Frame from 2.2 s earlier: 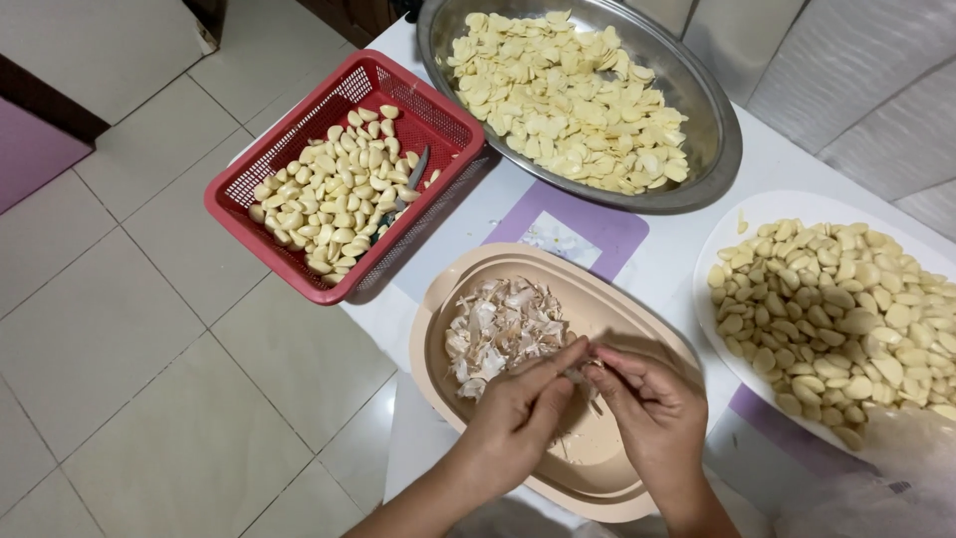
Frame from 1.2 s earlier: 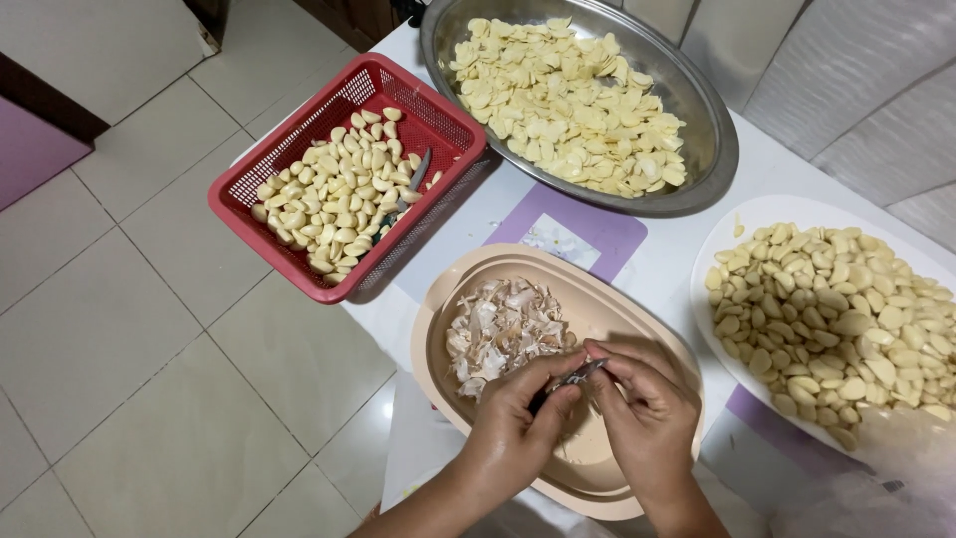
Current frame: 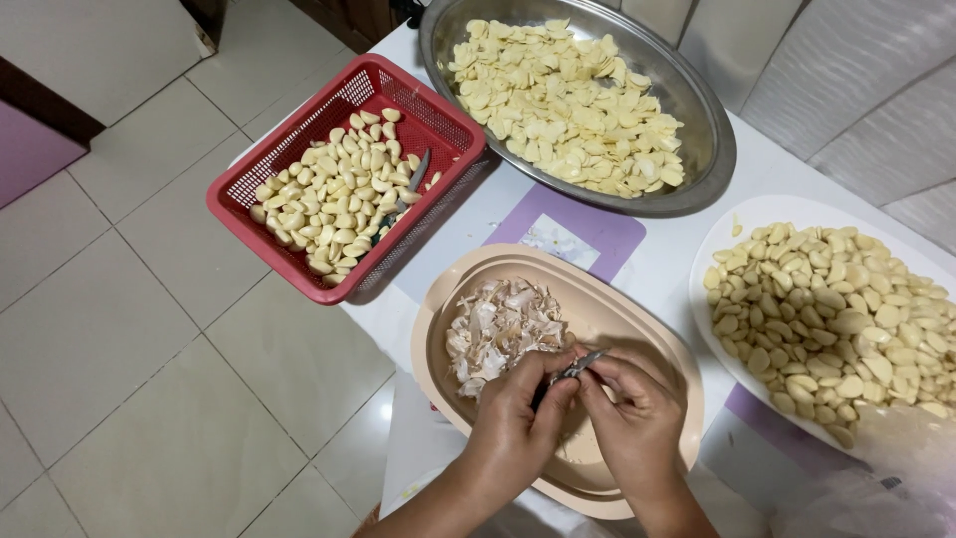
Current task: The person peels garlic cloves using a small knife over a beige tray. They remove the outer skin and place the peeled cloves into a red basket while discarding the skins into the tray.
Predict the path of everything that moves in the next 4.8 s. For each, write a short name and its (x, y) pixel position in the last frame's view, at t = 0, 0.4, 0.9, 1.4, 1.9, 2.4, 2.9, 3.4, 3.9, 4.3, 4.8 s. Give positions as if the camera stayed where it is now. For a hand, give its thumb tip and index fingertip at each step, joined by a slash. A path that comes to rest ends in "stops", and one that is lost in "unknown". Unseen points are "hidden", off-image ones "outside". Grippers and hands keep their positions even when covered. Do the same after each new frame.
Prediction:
small knife with green handle: (559, 377) (547, 382) (547, 374) (548, 384) (548, 393) (550, 379) (558, 388) (542, 390) (555, 379) (554, 383) (549, 385)
small garlic clove: (578, 366) (577, 361) (586, 356) (582, 364) (586, 357) stops
left hand: (568, 386)/(577, 370) (560, 375)/(572, 364) (559, 383)/(560, 364) (566, 395)/(582, 363) (560, 379)/(580, 359) (562, 397)/(570, 347) (563, 406)/(591, 358) (553, 380)/(574, 344) (561, 401)/(577, 349) (559, 399)/(580, 355) (562, 391)/(580, 353)
right hand: (579, 376)/(582, 364) (577, 374)/(580, 358) (586, 370)/(589, 343) (581, 376)/(579, 344) (586, 376)/(590, 345) (600, 368)/(602, 342) (599, 381)/(603, 357) stops

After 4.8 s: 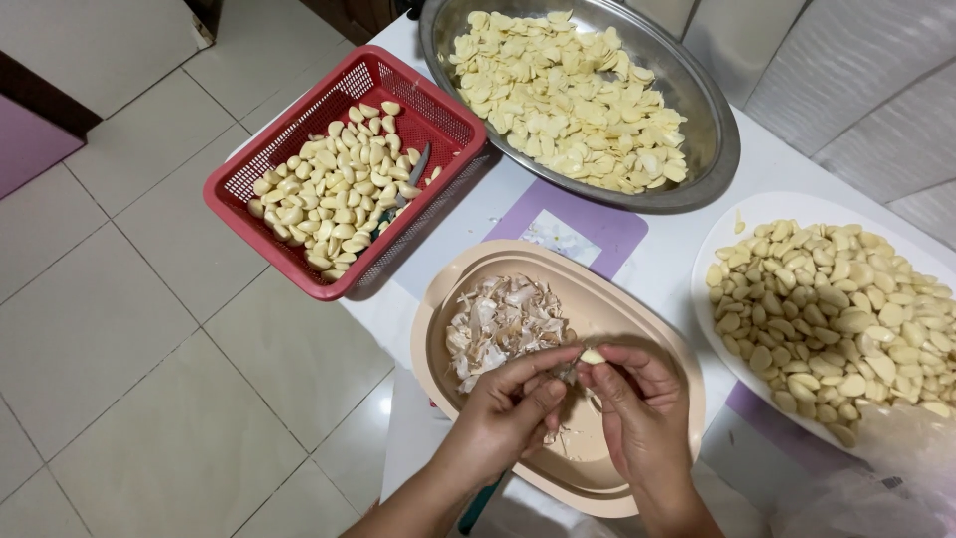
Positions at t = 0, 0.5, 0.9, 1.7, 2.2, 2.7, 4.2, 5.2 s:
small knife with green handle: (550, 383) (554, 382) (554, 376) (554, 381) (536, 380) (554, 384) (324, 227) (560, 369)
left hand: (563, 388)/(582, 350) (562, 387)/(583, 353) (559, 391)/(580, 357) (554, 385)/(574, 356) (533, 394)/(556, 358) (546, 402)/(578, 364) (359, 249)/(320, 211) (563, 398)/(548, 380)
right hand: (599, 377)/(606, 352) (592, 368)/(596, 345) (584, 370)/(586, 347) (592, 367)/(588, 339) (606, 360)/(600, 324) (596, 371)/(591, 343) (590, 397)/(576, 367) (567, 396)/(570, 368)

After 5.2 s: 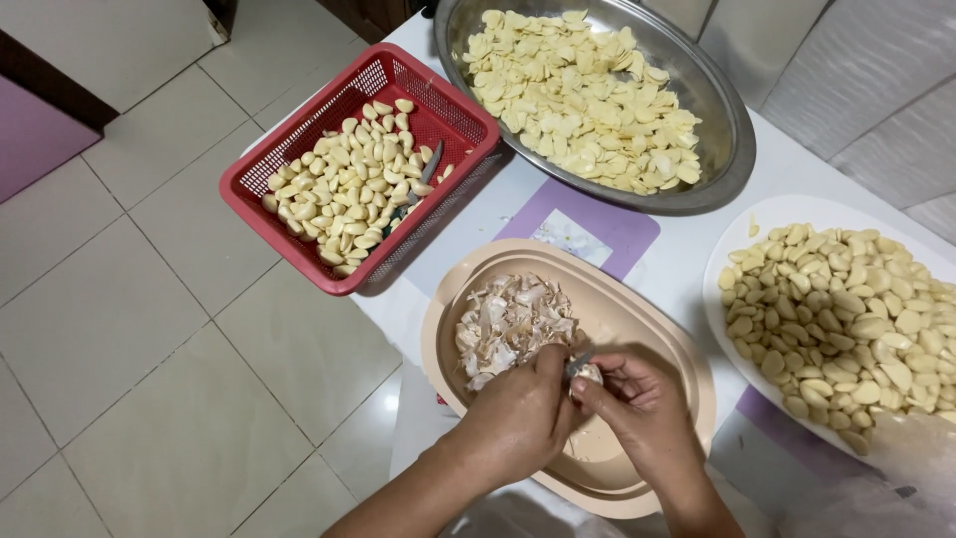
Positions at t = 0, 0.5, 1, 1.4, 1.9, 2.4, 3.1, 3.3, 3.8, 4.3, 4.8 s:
small knife with green handle: (572, 366) (532, 348) (547, 355) (547, 362) (575, 374) (576, 383) (553, 374) (547, 371) (534, 373) (563, 371) (575, 384)
partial garlic bulb with stem: (589, 377) (621, 388) hidden hidden hidden hidden hidden hidden hidden hidden hidden
garlic clove: hidden (553, 355) (575, 357) (597, 354) (601, 363) (606, 366) (596, 361) (602, 355) (591, 362) (590, 347) (597, 354)
left hand: (575, 395)/(560, 377) (549, 373)/(570, 346) (575, 372)/(579, 357) (560, 376)/(588, 343) (573, 394)/(591, 351) (584, 398)/(603, 364) (557, 361)/(571, 340) (551, 356)/(563, 333) (540, 356)/(549, 320) (573, 389)/(590, 346) (573, 404)/(600, 354)
right hand: (578, 394)/(582, 366) (623, 407)/(607, 382) (594, 386)/(596, 357) (598, 370)/(608, 358) (601, 379)/(611, 361) (598, 383)/(608, 363) (594, 374)/(609, 365) (616, 366)/(628, 352) (599, 376)/(605, 359) (599, 365)/(591, 335) (616, 370)/(620, 317)

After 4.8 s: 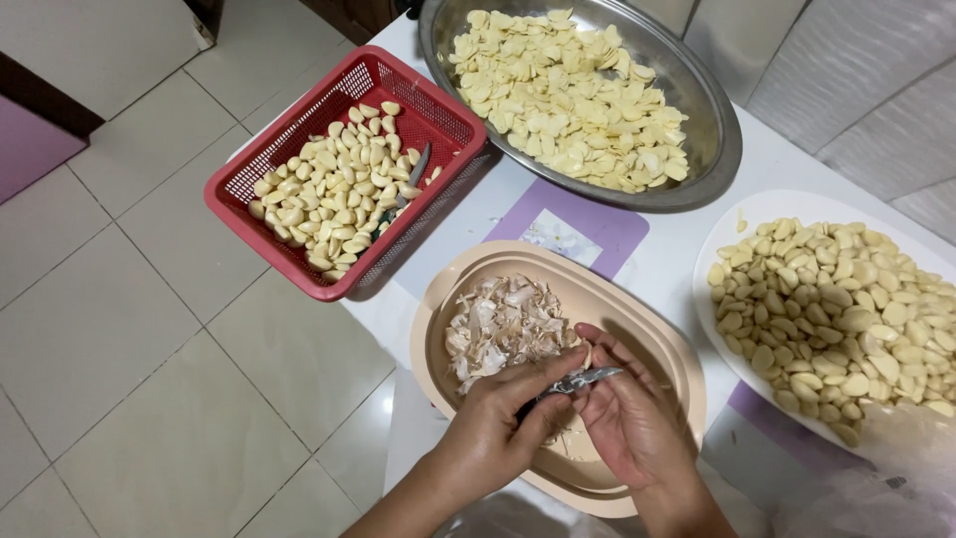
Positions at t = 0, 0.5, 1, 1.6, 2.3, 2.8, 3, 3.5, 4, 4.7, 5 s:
small knife with green handle: (562, 386) (575, 382) (571, 388) (577, 380) (517, 374) (560, 387) (558, 386) (550, 381) (553, 380) (547, 381) (548, 386)
garlic clove: (586, 354) (580, 357) (579, 358) (579, 357) (575, 371) (582, 354) stops
left hand: (561, 405)/(586, 355) (547, 403)/(585, 360) (557, 406)/(587, 365) (553, 404)/(589, 363) (523, 355)/(544, 325) (560, 409)/(573, 354) (559, 409)/(575, 360) (551, 400)/(576, 362) (554, 401)/(578, 359) (547, 387)/(566, 358) (544, 394)/(567, 359)
right hand: (605, 369)/(607, 316) (606, 366)/(598, 328) (604, 369)/(600, 328) (602, 372)/(603, 329) (584, 385)/(576, 347) (596, 372)/(590, 335) (591, 373)/(583, 339) (588, 375)/(583, 341) (593, 371)/(588, 338) (575, 382)/(582, 347) (583, 382)/(581, 346)

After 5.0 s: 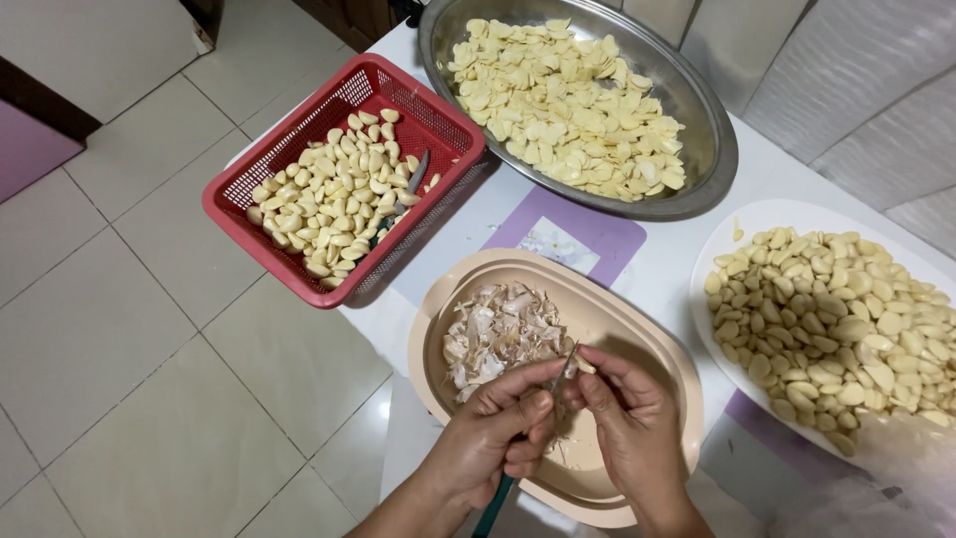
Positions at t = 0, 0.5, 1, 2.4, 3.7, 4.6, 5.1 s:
small knife with green handle: (550, 392) (550, 395) (552, 398) (554, 390) (540, 394) (514, 375) (534, 397)
left hand: (546, 399)/(568, 365) (544, 418)/(559, 382) (556, 417)/(577, 365) (557, 412)/(577, 368) (535, 414)/(555, 360) (518, 385)/(539, 343) (535, 417)/(558, 377)
right hand: (584, 387)/(582, 352) (588, 378)/(585, 356) (578, 386)/(578, 358) (596, 374)/(595, 352) (587, 368)/(584, 334) (582, 384)/(582, 358) (577, 385)/(588, 345)

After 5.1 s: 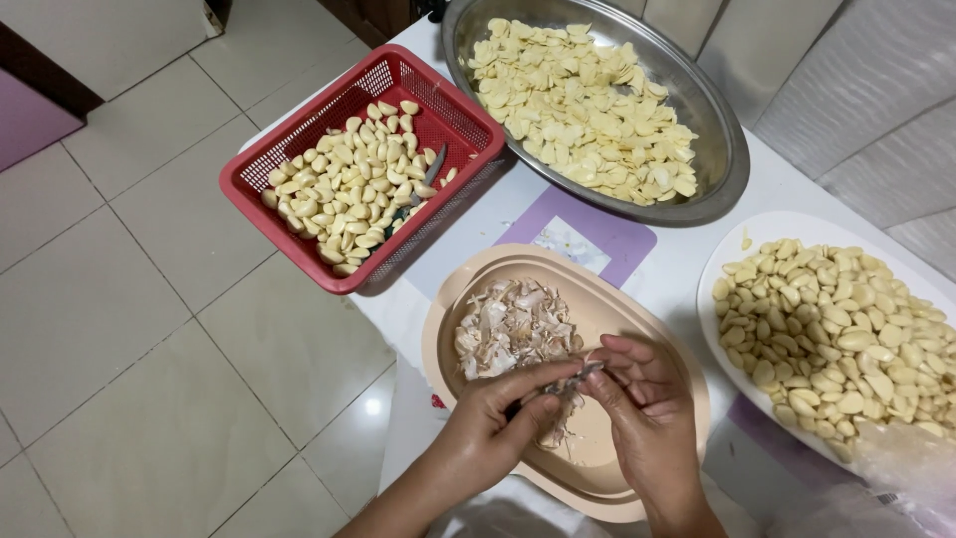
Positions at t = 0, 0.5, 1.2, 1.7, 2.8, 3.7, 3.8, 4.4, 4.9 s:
small knife with green handle: (553, 389) (539, 380) (541, 377) (551, 376) (525, 375) (572, 385) (572, 385) (569, 379) (517, 366)
partial garlic bulb with stem: hidden (630, 391) (623, 386) (578, 383) (596, 382) hidden hidden hidden hidden
garlic clove: (592, 363) (507, 269) hidden hidden hidden hidden hidden hidden hidden
garlic clove: hidden hidden hidden hidden (550, 384) (599, 370) (599, 370) (598, 365) (613, 365)
left hand: (553, 409)/(577, 371) (527, 399)/(550, 363) (534, 390)/(545, 350) (569, 410)/(565, 362) (536, 377)/(560, 371) (580, 403)/(601, 358) (582, 406)/(604, 360) (577, 391)/(594, 364) (535, 348)/(544, 324)
right hand: (592, 381)/(604, 342) (529, 279)/(510, 243) (634, 393)/(616, 369) (586, 384)/(580, 364) (586, 395)/(584, 377) (593, 390)/(601, 357) (593, 392)/(601, 357) (591, 378)/(595, 355) (614, 377)/(615, 348)

